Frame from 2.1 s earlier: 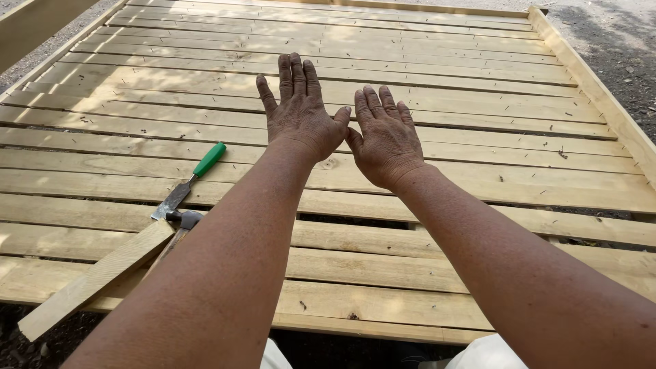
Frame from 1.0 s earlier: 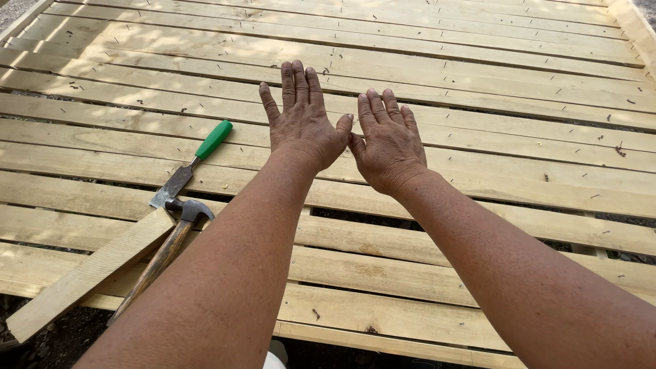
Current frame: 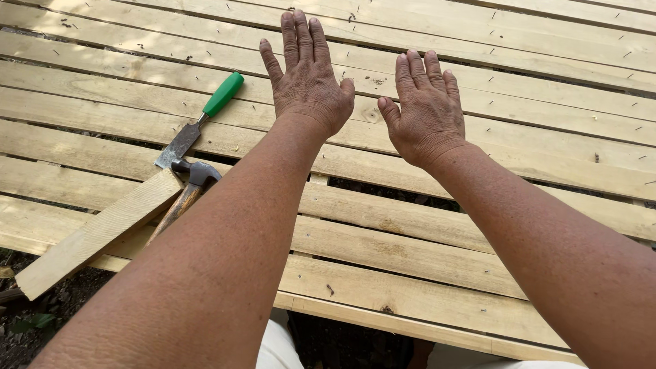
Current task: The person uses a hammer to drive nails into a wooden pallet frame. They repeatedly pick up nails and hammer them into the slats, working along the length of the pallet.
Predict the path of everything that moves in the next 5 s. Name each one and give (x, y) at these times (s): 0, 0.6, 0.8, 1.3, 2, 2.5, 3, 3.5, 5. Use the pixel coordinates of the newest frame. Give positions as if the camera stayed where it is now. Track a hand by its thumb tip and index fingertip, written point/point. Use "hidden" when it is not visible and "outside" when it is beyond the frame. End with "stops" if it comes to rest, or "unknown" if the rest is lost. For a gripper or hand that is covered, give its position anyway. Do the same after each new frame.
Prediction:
claw hammer with wooden handle: (180, 205) (180, 205) (180, 205) (180, 205) (180, 205) (180, 205) (180, 205) (196, 203) (341, 177)
left hand: (349, 73)/(312, 5) (309, 73)/(287, 13) (278, 57)/outside (225, 47)/outside (205, 143)/(196, 108) (207, 160)/(194, 136) (209, 152)/(192, 129) (223, 167)/(204, 139) (330, 125)/(306, 111)
right hand: (372, 90)/(399, 41) (341, 60)/(362, 24) (317, 47)/(338, 13) (262, 34)/(283, 0) (267, 78)/(280, 49) (280, 90)/(295, 60) (274, 91)/(291, 58) (302, 108)/(321, 73) (342, 152)/(331, 155)

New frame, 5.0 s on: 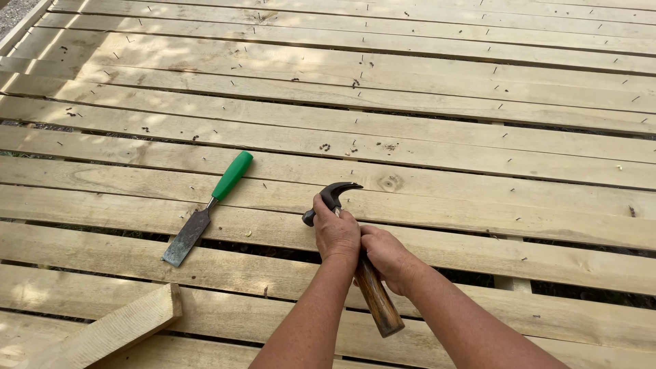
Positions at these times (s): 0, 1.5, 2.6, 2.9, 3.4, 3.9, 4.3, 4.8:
claw hammer with wooden handle: (359, 261) (391, 259) stops
long pale wooden slat: (369, 238) (345, 240) (343, 240) (344, 239) (343, 250) stops
left hand: (343, 206)/(316, 192) (306, 253)/(314, 212) (302, 249)/(314, 214) (304, 250)/(312, 215) (298, 256)/(310, 222) (299, 255)/(311, 228) (309, 265)/(311, 226) (316, 270)/(308, 226)
right hand: (358, 237)/(346, 237) (427, 261)/(413, 227) (425, 260)/(415, 230) (424, 260)/(416, 233) (427, 282)/(414, 240) (429, 283)/(413, 239) (426, 283)/(411, 242) (416, 280)/(414, 243)

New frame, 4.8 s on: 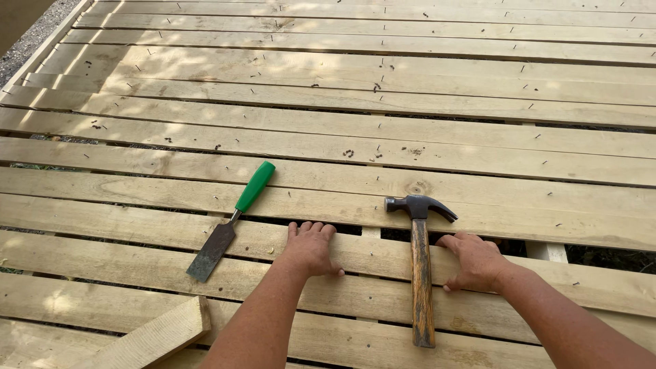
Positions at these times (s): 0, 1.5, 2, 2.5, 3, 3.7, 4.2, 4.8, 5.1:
claw hammer with wooden handle: (421, 266) (421, 266) (431, 273) (413, 282) (414, 288) (423, 283) (419, 296) (420, 291) (426, 303)
left hand: (342, 275)/(332, 230) (349, 276)/(336, 232) (349, 275)/(335, 232) (349, 274)/(337, 233) (349, 275)/(345, 231) (355, 273)/(350, 235) stops
right hand: (446, 285)/(441, 246) (432, 248)/(450, 247) (414, 276)/(421, 266) (415, 305)/(428, 306) (417, 311)/(429, 310) (419, 306)/(432, 311) (421, 319)/(433, 321) (417, 311)/(430, 313) (425, 323)/(436, 321)

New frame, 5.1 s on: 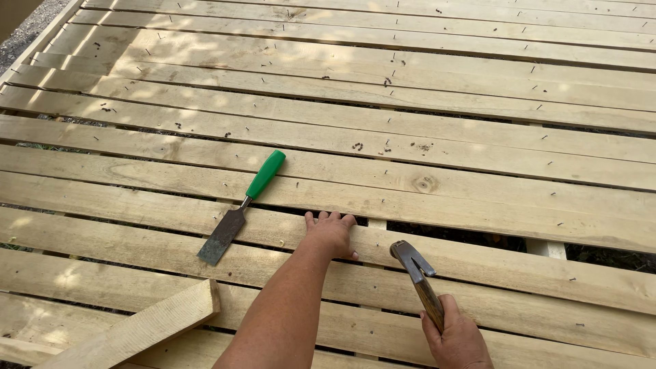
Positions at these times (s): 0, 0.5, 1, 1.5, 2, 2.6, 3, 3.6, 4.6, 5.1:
claw hammer with wooden handle: (425, 291) (422, 293) (427, 288) (424, 296) (424, 301) (424, 301) (424, 301) (424, 301) (419, 252) (422, 244)
left hand: (357, 261)/(353, 225) (345, 279)/(349, 225) (350, 271)/(349, 225) (351, 269)/(348, 224) stops
right hand: (423, 311)/(434, 309) (423, 313)/(432, 311) (423, 309)/(435, 311) (424, 299)/(434, 318) (438, 267)/(464, 254) (435, 282)/(460, 250) (439, 282)/(461, 254) (434, 279)/(460, 248) (408, 271)/(416, 246) (410, 263)/(420, 252)

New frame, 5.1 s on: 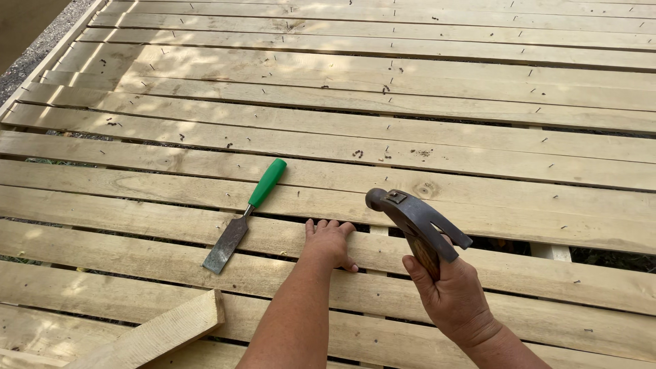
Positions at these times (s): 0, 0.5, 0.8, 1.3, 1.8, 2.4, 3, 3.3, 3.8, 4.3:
claw hammer with wooden handle: (422, 246) (408, 249) (414, 272) (419, 281) (420, 269) (417, 268) (414, 260) (407, 267) (411, 313) (411, 313)
left hand: (358, 275)/(354, 229) (358, 275)/(354, 229) (357, 275)/(352, 228) (350, 266)/(356, 227) (339, 256)/(356, 233) (339, 259)/(358, 232) (338, 259)/(356, 233) (332, 265)/(357, 235) (347, 247)/(351, 240) (358, 227)/(363, 201)
right hand: (410, 265)/(420, 254) (398, 265)/(411, 256) (406, 284)/(421, 283) (413, 299)/(426, 289) (410, 281)/(424, 281) (410, 279)/(425, 288) (408, 273)/(424, 283) (397, 276)/(413, 287) (446, 258)/(452, 264) (456, 246)/(454, 201)

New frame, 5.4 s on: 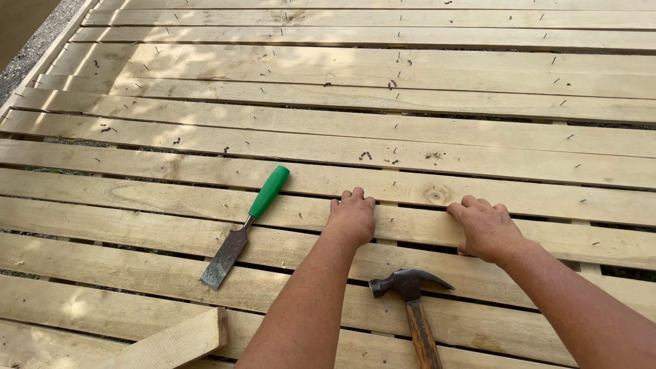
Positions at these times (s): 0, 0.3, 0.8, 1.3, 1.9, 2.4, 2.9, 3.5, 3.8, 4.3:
claw hammer with wooden handle: (418, 322) (418, 322) (418, 322) (418, 322) (418, 322) (418, 322) (420, 321) (439, 314) (449, 302) (450, 309)
left hand: (357, 222)/(370, 207) (360, 230)/(372, 205) (373, 240)/(373, 204) (375, 247)/(361, 207) (375, 248)/(365, 206) (375, 246)/(367, 206) (372, 243)/(358, 205) (353, 235)/(356, 204) (356, 234)/(355, 205) (360, 265)/(367, 234)
right hand: (461, 254)/(451, 214) (452, 249)/(451, 215) (434, 253)/(452, 216) (425, 252)/(441, 210) (413, 249)/(425, 213) (416, 244)/(437, 208) (403, 333)/(441, 339) (420, 297)/(420, 296) (438, 270)/(426, 272) (444, 304)/(430, 308)

